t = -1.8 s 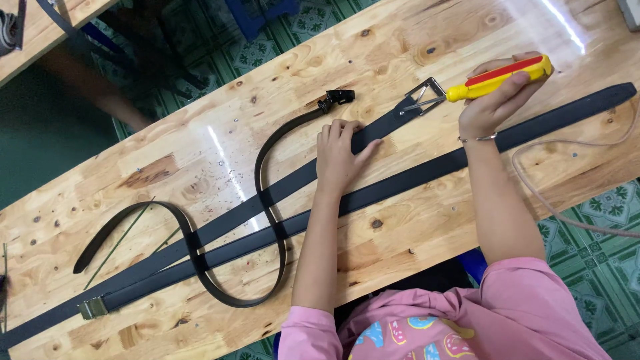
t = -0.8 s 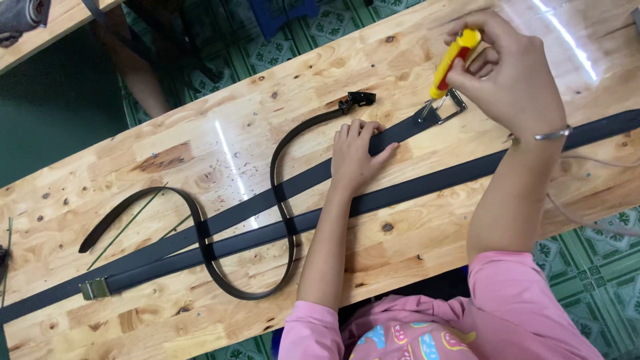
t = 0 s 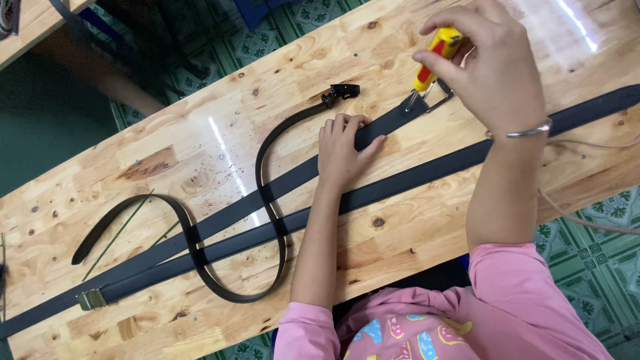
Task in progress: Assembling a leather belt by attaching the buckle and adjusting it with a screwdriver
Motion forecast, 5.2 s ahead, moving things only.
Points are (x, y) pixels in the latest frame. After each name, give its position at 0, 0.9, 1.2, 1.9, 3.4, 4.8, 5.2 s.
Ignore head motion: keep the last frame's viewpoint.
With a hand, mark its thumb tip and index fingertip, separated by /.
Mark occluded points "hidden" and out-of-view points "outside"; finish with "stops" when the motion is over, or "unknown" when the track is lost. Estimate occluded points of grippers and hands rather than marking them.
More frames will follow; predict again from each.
right hand: (416, 54)/(424, 34) (438, 49)/(424, 32) (432, 47)/(429, 17) (424, 40)/(443, 11) (426, 43)/(438, 9) (437, 40)/(429, 20) (412, 34)/(425, 18)

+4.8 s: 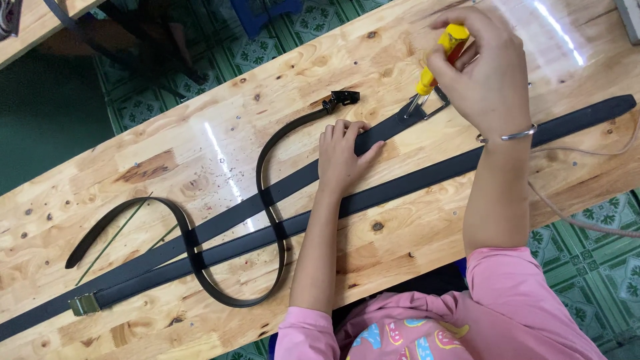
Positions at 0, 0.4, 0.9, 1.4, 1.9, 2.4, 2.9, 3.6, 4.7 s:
yellow and red screwdriver: (438, 62) (434, 61) (435, 61) (438, 61) (436, 62) (437, 64) (449, 68) (513, 54) (495, 66)
left hand: (382, 142)/(367, 130) (382, 142)/(367, 129) (382, 142)/(367, 129) (383, 142)/(368, 129) (382, 142)/(368, 129) (383, 142)/(368, 130) (409, 123)/(404, 112) stops
right hand: (439, 49)/(431, 30) (414, 43)/(427, 28) (432, 54)/(431, 29) (418, 46)/(431, 24) (437, 56)/(427, 29) (419, 50)/(433, 24) (440, 63)/(439, 35) (514, 47)/(512, 27) (506, 63)/(489, 45)

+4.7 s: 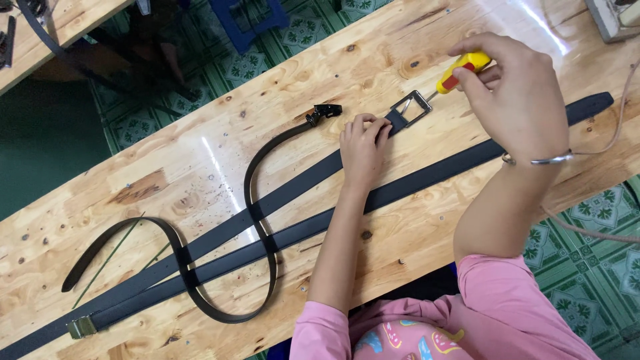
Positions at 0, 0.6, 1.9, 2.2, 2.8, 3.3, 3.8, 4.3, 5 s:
yellow and red screwdriver: (459, 74) (450, 70) (450, 66) (453, 63) (458, 58) (460, 57) (466, 53) (439, 52) (468, 89)
right hand: (468, 71)/(451, 55) (450, 63)/(439, 52) (452, 58)/(442, 48) (457, 53)/(449, 42) (459, 49)/(455, 38) (464, 44)/(460, 33) (469, 37)/(472, 22) (413, 58)/(432, 58) (450, 80)/(448, 83)

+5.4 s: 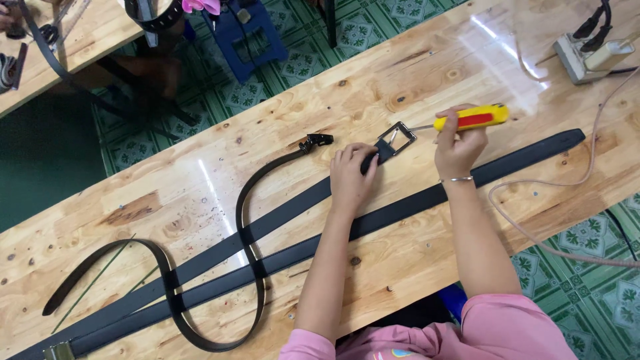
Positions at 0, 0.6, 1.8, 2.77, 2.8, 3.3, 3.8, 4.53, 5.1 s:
yellow and red screwdriver: (465, 120) (480, 116) (456, 126) (491, 121) (492, 118) (449, 112) (447, 122) stops
left hand: (378, 157)/(375, 153) (379, 156)/(370, 156) (365, 150)/(360, 153) (389, 163)/(367, 149) (389, 163)/(366, 149) (389, 166)/(376, 145) (366, 155)/(361, 139) (368, 156)/(370, 143) (380, 156)/(380, 136)
right hand: (453, 109)/(449, 113) (482, 106)/(471, 107) (460, 116)/(442, 120) (501, 102)/(483, 110) (501, 100)/(487, 109) (439, 123)/(455, 107) (392, 164)/(395, 120) (400, 133)/(404, 126) (395, 137)/(397, 128)

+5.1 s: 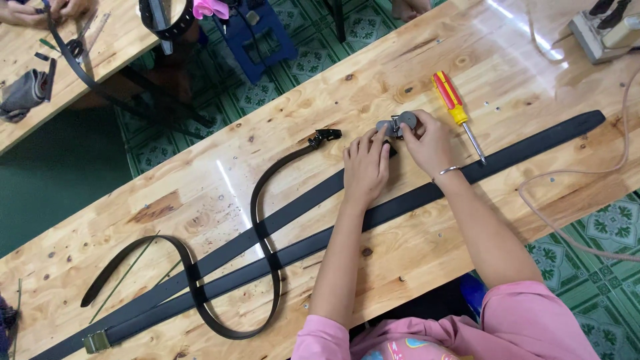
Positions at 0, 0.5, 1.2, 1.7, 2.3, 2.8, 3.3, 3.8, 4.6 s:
left hand: (387, 146)/(386, 127) (387, 146)/(382, 129) (390, 146)/(385, 121) (383, 155)/(386, 121) (381, 154)/(380, 122) (375, 151)/(373, 122) (381, 146)/(381, 132) (374, 143)/(378, 131) (376, 148)/(360, 125)
right hand: (403, 126)/(405, 117) (398, 127)/(399, 119) (399, 127)/(396, 114) (393, 142)/(389, 118) (401, 136)/(404, 118) (401, 135)/(408, 116) (402, 138)/(415, 122) (402, 135)/(399, 118) (386, 137)/(389, 121)

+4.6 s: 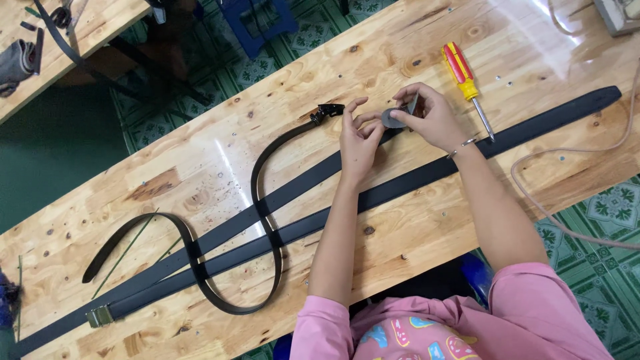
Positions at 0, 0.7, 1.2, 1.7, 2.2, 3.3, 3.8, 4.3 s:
silver pin buckle with leather tab: (402, 112) (402, 111) (402, 114) (406, 116) (410, 117) (411, 124) (409, 128) (408, 129)
left hand: (381, 125)/(365, 101) (384, 120)/(363, 98) (384, 123)/(361, 95) (391, 125)/(377, 105) (402, 133)/(386, 118) (392, 127)/(386, 115) stops
right hand: (392, 115)/(396, 97) (392, 114)/(397, 99) (393, 120)/(390, 103) (397, 118)/(393, 99) (400, 121)/(392, 99) (426, 120)/(393, 100) (420, 118)/(408, 90) (418, 130)/(411, 103)

